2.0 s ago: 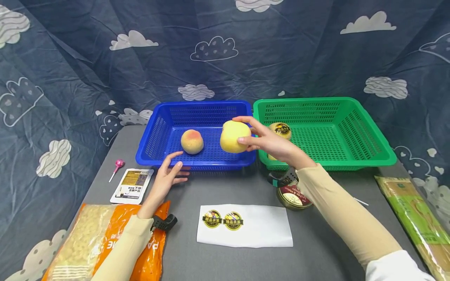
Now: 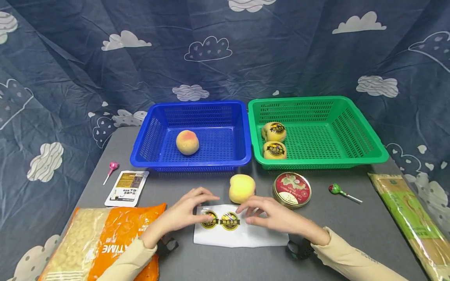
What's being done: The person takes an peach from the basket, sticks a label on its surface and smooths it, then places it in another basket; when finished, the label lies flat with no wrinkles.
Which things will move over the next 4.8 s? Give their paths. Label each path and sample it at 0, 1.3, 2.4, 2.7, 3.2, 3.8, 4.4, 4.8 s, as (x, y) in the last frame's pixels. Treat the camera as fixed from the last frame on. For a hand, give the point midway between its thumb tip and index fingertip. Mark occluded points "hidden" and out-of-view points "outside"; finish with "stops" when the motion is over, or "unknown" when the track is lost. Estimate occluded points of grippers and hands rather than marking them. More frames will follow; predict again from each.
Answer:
round black and yellow label: (230, 221) (241, 195) (244, 188) (244, 188) (243, 188) stops
left hand: (222, 206) (232, 196) (245, 185) stops
right hand: (248, 215) (253, 189) (250, 188) (250, 187) (251, 182) stops

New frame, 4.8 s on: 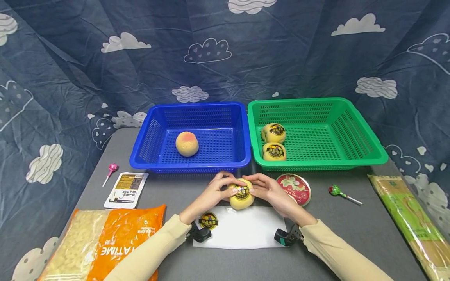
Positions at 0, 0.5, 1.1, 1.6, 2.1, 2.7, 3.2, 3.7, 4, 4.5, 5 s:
yellow peach: (242, 195) (242, 195) (242, 196) (242, 196) (242, 196) (243, 196) (242, 196) (243, 195) (263, 192) (294, 135) (303, 146)
round black and yellow label: (242, 193) (243, 192) (244, 193) (242, 193) (243, 192) (243, 192) (244, 192) (243, 195) (262, 192) (294, 133) (305, 142)
left hand: (247, 186) (248, 186) (248, 184) (249, 182) (250, 187) (248, 185) (246, 184) (256, 194) (272, 188) (306, 132) (315, 141)
right hand: (252, 183) (249, 188) (254, 186) (254, 185) (253, 186) (255, 186) (254, 187) (271, 176) (311, 163) (321, 162) (321, 162)

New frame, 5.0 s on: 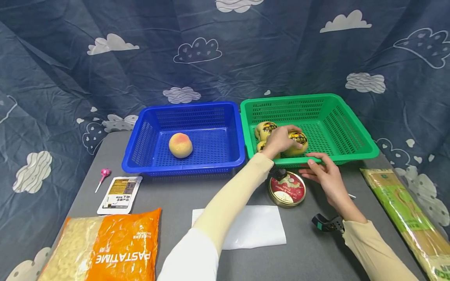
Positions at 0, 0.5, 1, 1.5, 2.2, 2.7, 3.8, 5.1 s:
yellow peach: (296, 144) (292, 148) (288, 149) stops
yellow peach with pink blush: (181, 145) (181, 145) (181, 145) (181, 145) (181, 145) (180, 145) (197, 129) (235, 190)
left hand: (308, 138) (303, 141) (263, 132) (204, 163) (181, 159) stops
right hand: (315, 158) (314, 159) (313, 158) (281, 141) (205, 118) (185, 131) (201, 122) (238, 187)

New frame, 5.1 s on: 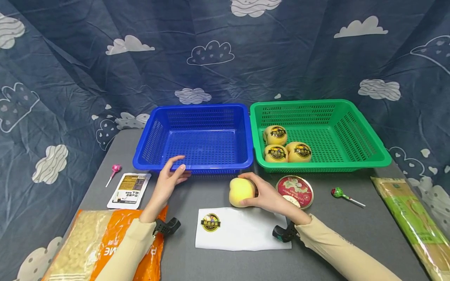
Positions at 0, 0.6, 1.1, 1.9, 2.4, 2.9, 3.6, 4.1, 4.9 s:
round black and yellow label: (210, 222) (210, 222) (211, 222) (214, 222) (242, 192) stops
left hand: (192, 161) (206, 181) (222, 221) (221, 213) (243, 187) (249, 191) (247, 187) (247, 191) (246, 186)
right hand: (246, 189) (249, 190) (259, 230) (264, 241) (263, 241) (258, 202) (251, 188) stops

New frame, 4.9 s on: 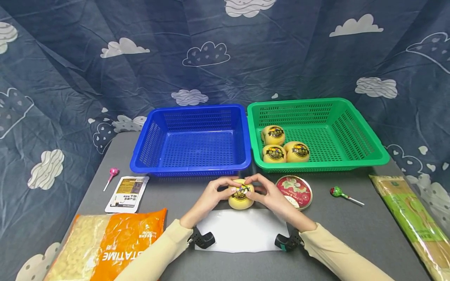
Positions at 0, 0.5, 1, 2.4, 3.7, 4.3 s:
yellow peach with pink blush: (241, 195) (242, 195) (242, 196) (241, 196) (276, 176) (302, 123)
round black and yellow label: (240, 193) (241, 193) (241, 194) (240, 192) (274, 175) (303, 118)
left hand: (245, 187) (244, 186) (245, 186) (246, 191) (283, 174) (316, 118)
right hand: (252, 187) (253, 185) (252, 183) (252, 186) (320, 164) (322, 163)

